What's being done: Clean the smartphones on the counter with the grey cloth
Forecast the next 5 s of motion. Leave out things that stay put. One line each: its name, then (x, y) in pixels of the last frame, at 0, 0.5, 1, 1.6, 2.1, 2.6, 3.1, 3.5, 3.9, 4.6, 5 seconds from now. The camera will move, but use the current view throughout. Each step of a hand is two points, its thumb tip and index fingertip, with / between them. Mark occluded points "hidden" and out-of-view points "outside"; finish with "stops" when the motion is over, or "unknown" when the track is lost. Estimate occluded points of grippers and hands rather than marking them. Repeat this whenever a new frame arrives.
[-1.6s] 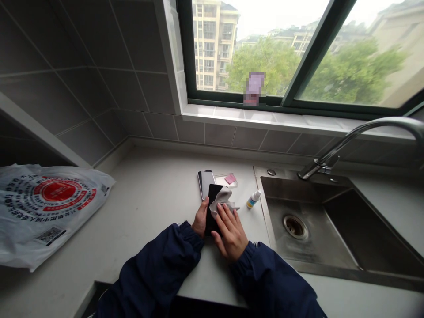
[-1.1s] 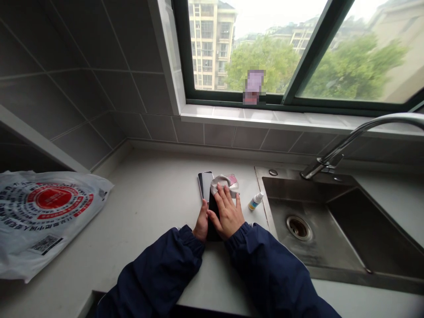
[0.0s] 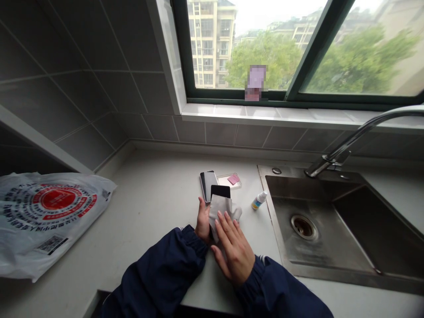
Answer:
black smartphone: (221, 210) (217, 216) (220, 210) (220, 208) (218, 215) (218, 219) (217, 213) (217, 209) (216, 209) (224, 220) (223, 220)
grey cloth: (223, 215) (221, 197) (222, 205) (222, 221) (221, 194) (224, 192) (219, 200) (223, 217) (221, 216) (225, 204) (227, 205)
left hand: (201, 196)/(227, 198) (203, 197)/(221, 190) (201, 196)/(225, 195) (197, 195)/(233, 202) (200, 197)/(220, 190) (204, 197)/(221, 189) (201, 195)/(220, 191) (202, 194)/(222, 193) (202, 194)/(221, 192) (211, 198)/(230, 194) (217, 201)/(231, 197)
right hand: (218, 244)/(215, 221) (208, 220)/(212, 196) (210, 232)/(211, 208) (207, 260)/(208, 228) (208, 215)/(209, 193) (212, 206)/(217, 186) (218, 220)/(215, 203) (226, 243)/(222, 237) (227, 229)/(222, 226) (230, 222)/(227, 204) (229, 223)/(225, 206)

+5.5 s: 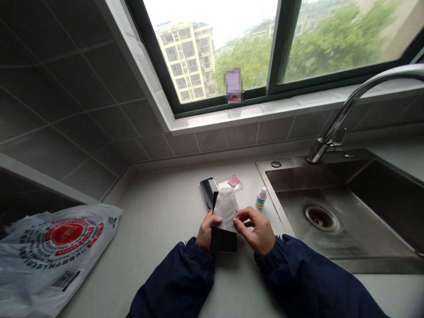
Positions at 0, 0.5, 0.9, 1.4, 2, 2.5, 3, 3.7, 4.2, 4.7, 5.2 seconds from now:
grey cloth: (227, 209) (230, 213) (228, 218) (221, 232) (230, 208) (226, 206) (231, 204) (227, 204) (225, 206) (222, 215) (229, 204)
left hand: (222, 218)/(226, 206) (221, 219)/(234, 207) (212, 206)/(231, 203) (203, 203)/(230, 203) (207, 203)/(231, 199) (204, 203)/(226, 198) (207, 203)/(230, 199) (203, 204)/(227, 198) (202, 203)/(226, 197) (202, 204)/(224, 201) (204, 204)/(230, 200)
right hand: (235, 219)/(236, 218) (236, 213)/(244, 216) (237, 224)/(231, 220) (229, 259)/(217, 234) (231, 229)/(228, 206) (231, 233)/(223, 214) (232, 228)/(228, 206) (231, 230)/(224, 209) (232, 231)/(223, 213) (230, 241)/(220, 232) (231, 232)/(222, 212)

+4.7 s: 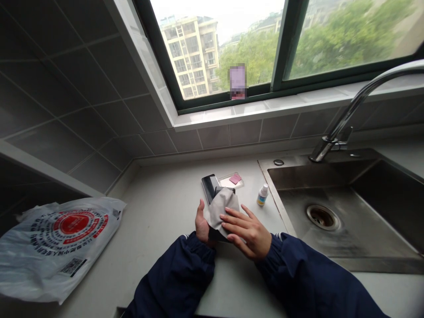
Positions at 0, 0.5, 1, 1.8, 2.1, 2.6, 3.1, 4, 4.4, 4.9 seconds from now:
grey cloth: (223, 210) (231, 200) (228, 200) (226, 205) (229, 198) (223, 209) (223, 210) (223, 216) (230, 199) (226, 206)
right hand: (231, 235)/(221, 226) (232, 227)/(224, 208) (231, 227)/(223, 209) (231, 230)/(221, 216) (231, 226)/(225, 205) (230, 235)/(221, 224) (231, 234)/(220, 225) (227, 247)/(218, 234) (231, 226)/(224, 207) (229, 234)/(220, 219)

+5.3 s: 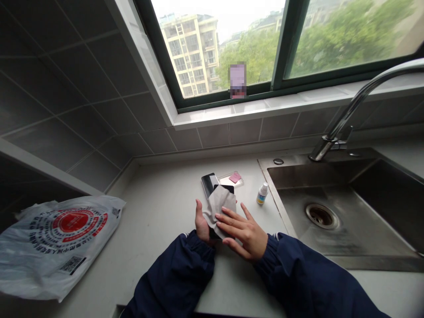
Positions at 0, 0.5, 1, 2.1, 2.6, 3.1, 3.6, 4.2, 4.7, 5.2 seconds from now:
black smartphone: (221, 213) (226, 221) (215, 207) (226, 220) (222, 215) (214, 208) (212, 206) (217, 207) stops
grey cloth: (221, 208) (228, 200) (213, 220) (228, 192) (230, 192) (217, 200) (215, 211) (218, 211) (217, 210) (215, 213)
left hand: (200, 199)/(228, 196) (203, 201)/(230, 195) (191, 199)/(223, 195) (214, 202)/(227, 194) (208, 200)/(224, 189) (199, 197)/(217, 189) (192, 198)/(216, 191) (196, 197)/(221, 192) (194, 197)/(222, 192) (197, 198)/(229, 198)
right hand: (226, 239)/(216, 225) (222, 225)/(216, 204) (224, 245)/(217, 242) (221, 203)/(218, 185) (229, 199)/(225, 184) (221, 218)/(216, 215) (214, 226)/(216, 222) (214, 233)/(211, 223) (216, 230)/(211, 224) (213, 235)/(207, 226)

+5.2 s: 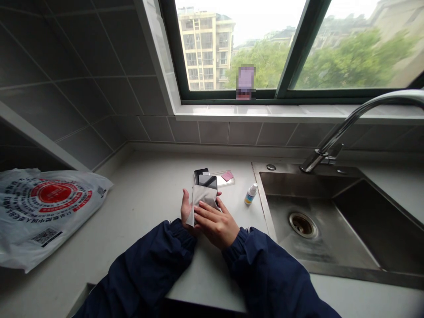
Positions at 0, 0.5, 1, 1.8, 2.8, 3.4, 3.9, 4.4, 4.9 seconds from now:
black smartphone: (207, 200) (205, 200) (210, 211) (210, 212) (207, 199) (212, 219) (211, 202) (203, 199) (202, 197)
grey cloth: (202, 205) (204, 198) (219, 189) (218, 187) (209, 193) (222, 188) (212, 195) (201, 205) (196, 206)
left hand: (186, 188)/(218, 193) (185, 189)/(210, 187) (199, 192)/(214, 186) (203, 192)/(217, 186) (190, 189)/(213, 188) (205, 194)/(223, 192) (191, 190)/(216, 190) (180, 188)/(212, 191) (180, 189)/(208, 190)
right hand: (197, 225)/(192, 216) (199, 222)/(195, 207) (207, 211)/(212, 188) (217, 203)/(218, 184) (201, 221)/(196, 207) (215, 204)/(217, 183) (201, 221)/(196, 206) (196, 236)/(188, 222) (196, 236)/(187, 219)

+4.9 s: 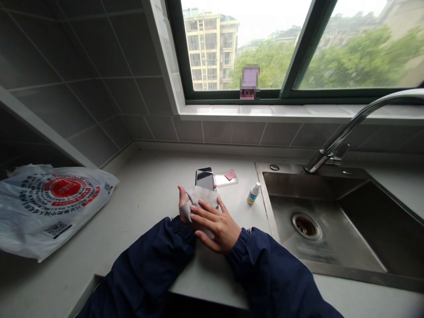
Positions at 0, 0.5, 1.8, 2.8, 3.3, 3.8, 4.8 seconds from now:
black smartphone: (205, 195) (208, 197) (213, 211) (215, 201) (214, 217) (213, 210) (199, 191)
grey cloth: (199, 203) (209, 193) (223, 186) (217, 190) (228, 190) (222, 184) (205, 195)
left hand: (183, 186)/(211, 189) (186, 187)/(208, 182) (203, 189)/(221, 187) (200, 189)/(217, 188) (207, 194)/(224, 187) (202, 191)/(220, 185) (182, 185)/(200, 181)
right hand: (199, 233)/(190, 216) (202, 220)/(200, 199) (216, 202)/(222, 181) (206, 217)/(202, 198) (216, 203)/(217, 183) (219, 200)/(225, 180) (205, 217)/(202, 202)

